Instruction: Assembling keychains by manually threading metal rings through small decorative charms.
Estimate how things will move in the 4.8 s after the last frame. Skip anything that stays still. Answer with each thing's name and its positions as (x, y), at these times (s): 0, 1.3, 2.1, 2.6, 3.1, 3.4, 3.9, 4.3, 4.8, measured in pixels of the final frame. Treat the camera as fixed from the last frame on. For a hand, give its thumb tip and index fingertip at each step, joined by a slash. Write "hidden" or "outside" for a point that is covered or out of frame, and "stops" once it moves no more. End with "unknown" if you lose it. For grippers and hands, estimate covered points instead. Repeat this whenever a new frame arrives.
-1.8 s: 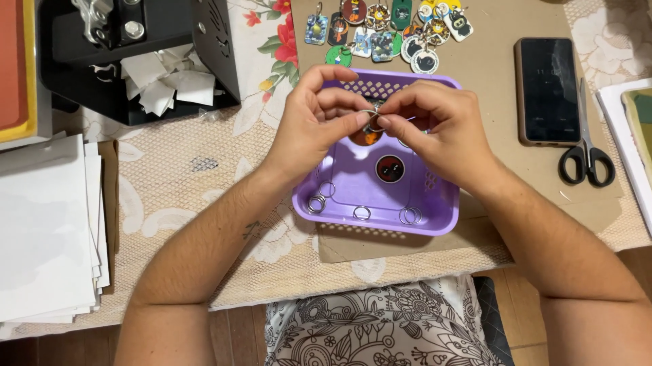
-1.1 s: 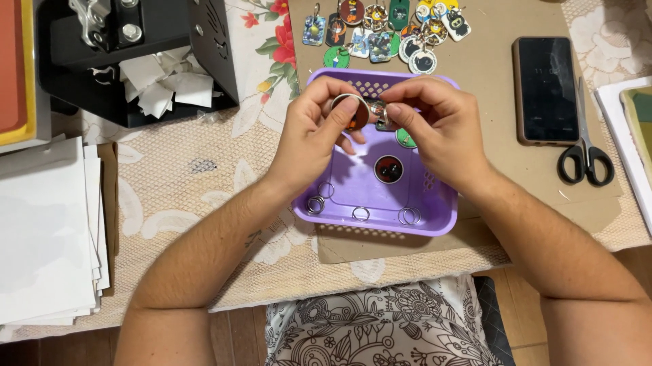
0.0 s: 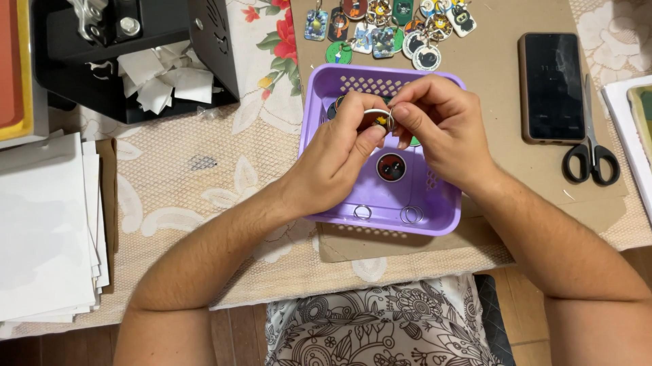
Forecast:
round brown charm with orange figure: (373, 121) (363, 141) (380, 156) (384, 144) (388, 131) (369, 130) (327, 50) (354, 48) (357, 55)
metal split ring: (391, 120) (385, 138) (387, 145) (392, 125) (395, 131) (386, 127) hidden hidden hidden
left hand: (377, 123)/(391, 110) (373, 142)/(367, 128) (386, 164)/(374, 158) (378, 133)/(384, 131) (381, 137)/(387, 137) (381, 134)/(381, 131) (346, 55)/(337, 41) (365, 47)/(358, 37) (356, 115)/(358, 115)
right hand: (396, 106)/(392, 105) (390, 124)/(390, 125) (398, 128)/(390, 130) (393, 117)/(402, 127) (383, 120)/(396, 128) (389, 116)/(395, 121) (388, 104)/(391, 101) (394, 102)/(399, 106) (388, 175)/(384, 156)

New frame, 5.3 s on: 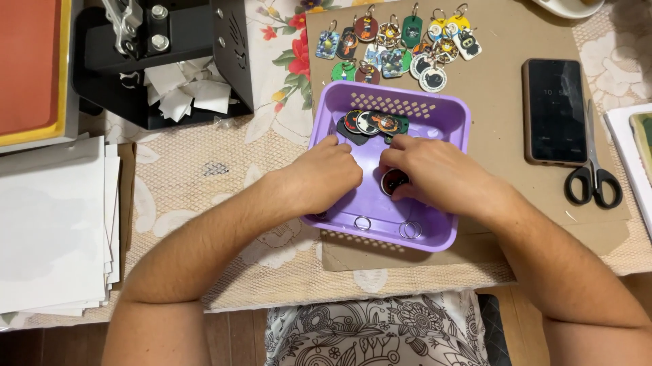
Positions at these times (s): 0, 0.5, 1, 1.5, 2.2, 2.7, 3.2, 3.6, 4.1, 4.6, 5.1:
round red and black charm: (394, 182) (390, 127) (386, 138) (373, 126) (375, 134) (373, 137) (381, 129) (379, 130) (379, 130) (379, 132) (384, 134)
metal split ring: hidden hidden (394, 124) (411, 112) (398, 130) (396, 129) (405, 132) stops
left hand: (338, 182)/(342, 185) (386, 136)/(383, 126) (385, 124)/(386, 115) (375, 115)/(369, 93) (389, 136)/(396, 122) (389, 135)/(398, 122) (395, 135)/(398, 121) (394, 131)/(398, 116) (392, 132)/(399, 118) (390, 133)/(403, 118) (389, 141)/(396, 125)
right hand: (399, 200)/(391, 175) (379, 147)/(381, 134) (390, 137)/(391, 134) (416, 101)/(408, 130) (400, 128)/(403, 134) (400, 134)/(404, 126) (410, 126)/(412, 120) (410, 124)/(412, 121) (410, 124)/(410, 121) (410, 123)/(410, 121) (407, 127)/(408, 124)

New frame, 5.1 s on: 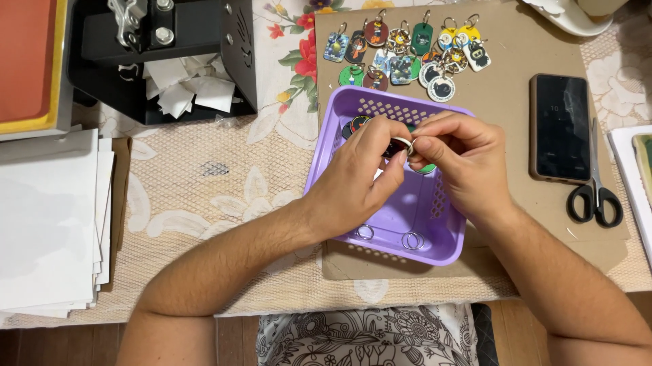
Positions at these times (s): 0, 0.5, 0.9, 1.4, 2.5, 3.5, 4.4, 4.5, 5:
round red and black charm: (397, 146) (410, 149) (412, 156) (388, 147) hidden (444, 91) (420, 73) stops
metal split ring: (413, 146) (417, 147) (416, 152) (406, 150) (412, 146) (449, 63) (414, 60) stops
left hand: (401, 153)/(409, 137) (405, 159)/(404, 159) (405, 154)/(403, 159) (406, 153)/(407, 142) (404, 155)/(411, 156) (377, 120)/(382, 113) (351, 213)/(357, 199) (351, 215)/(357, 200) (358, 218)/(358, 196)
right hand: (417, 138)/(418, 135) (425, 136)/(422, 137) (421, 142)/(423, 137) (407, 142)/(413, 134) (410, 138)/(413, 134) (450, 59)/(449, 67) (418, 240)/(405, 230) (414, 242)/(410, 237) (428, 166)/(433, 148)

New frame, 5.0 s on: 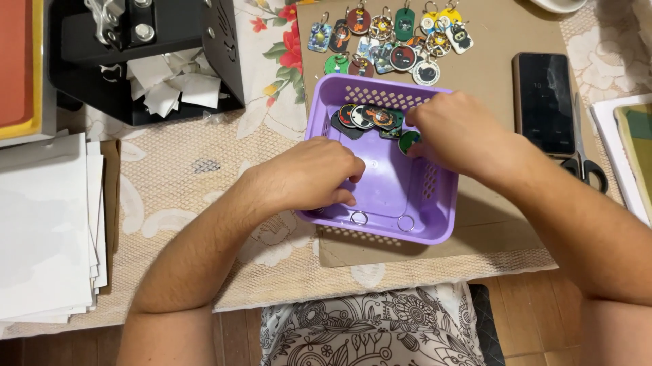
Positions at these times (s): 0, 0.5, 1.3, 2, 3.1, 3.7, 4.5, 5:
round green charm: (410, 143) (408, 141) (380, 112) (378, 124) (385, 117) (385, 125) hidden hidden
metal split ring: hidden hidden (399, 114) (400, 122) (398, 122) (401, 129) (391, 154) (385, 157)
left hand: (351, 204)/(350, 183) (355, 203)/(356, 179) (386, 123)/(372, 114) (399, 130)/(403, 113) (386, 114)/(399, 113) (387, 127)/(395, 115) (382, 156)/(381, 155) (376, 164)/(373, 165)
right hand: (417, 150)/(421, 131) (415, 156)/(421, 127) (394, 117)/(391, 107) (399, 123)/(411, 108) (400, 118)/(404, 108) (402, 124)/(405, 121) (395, 141)/(396, 140) (387, 148)/(388, 147)

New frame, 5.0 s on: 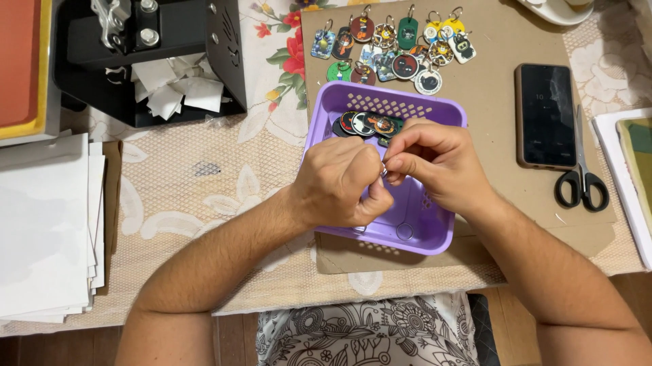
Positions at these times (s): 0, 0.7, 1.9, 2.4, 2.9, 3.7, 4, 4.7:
round green charm: hidden (387, 136) (396, 141) (396, 124) (461, 69) (450, 73) stops
metal split ring: (384, 168) (400, 133) (401, 139) (414, 115) (459, 44) (443, 60) stops
dark green oblong tag charm: (383, 125) (383, 125) (383, 125) (383, 125) (383, 125) (383, 125) (383, 125) (398, 125)
metal split ring: (403, 231) (403, 231) (403, 231) (403, 231) (403, 231) hidden hidden (411, 115)
left hand: (375, 174)/(372, 175) (391, 140)/(394, 124) (393, 139)/(395, 141) (394, 142)/(386, 135) (351, 173)/(348, 168) (347, 174)/(342, 174) (355, 160)/(361, 155) (379, 129)/(379, 131)
right hand: (387, 158)/(388, 156) (404, 126)/(404, 119) (401, 128)/(405, 133) (420, 112)/(428, 114) (468, 47)/(469, 51) (414, 226)/(397, 226) (403, 229)/(408, 226) (417, 118)/(418, 108)

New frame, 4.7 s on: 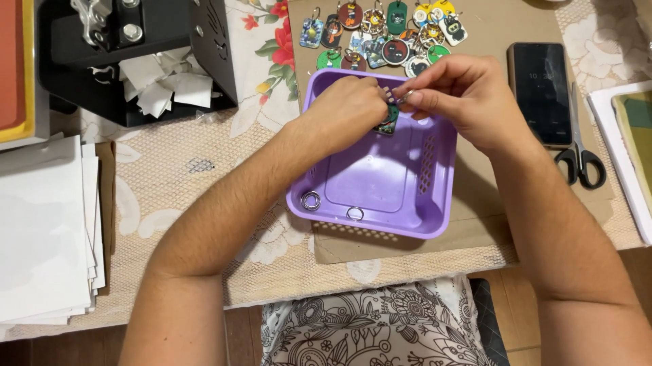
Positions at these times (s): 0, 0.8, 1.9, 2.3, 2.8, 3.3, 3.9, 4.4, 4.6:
dark green oblong tag charm: (390, 112) (373, 96) (392, 94) (393, 95) (393, 93) (390, 97) (393, 95) (390, 105) (385, 108)
left hand: (372, 117)/(372, 118) (379, 89)/(372, 84) (401, 95)/(403, 89) (404, 98)/(401, 89) (402, 99)/(404, 90) (405, 103)/(405, 92) (403, 99)/(402, 95) (401, 109)/(393, 103) (397, 117)/(387, 104)
right hand: (408, 102)/(408, 92) (410, 92)/(408, 89) (418, 92)/(420, 86) (420, 93)/(420, 87) (420, 92)/(420, 88) (419, 93)/(419, 87) (418, 93)/(419, 88) (415, 100)/(418, 98) (414, 102)/(415, 101)

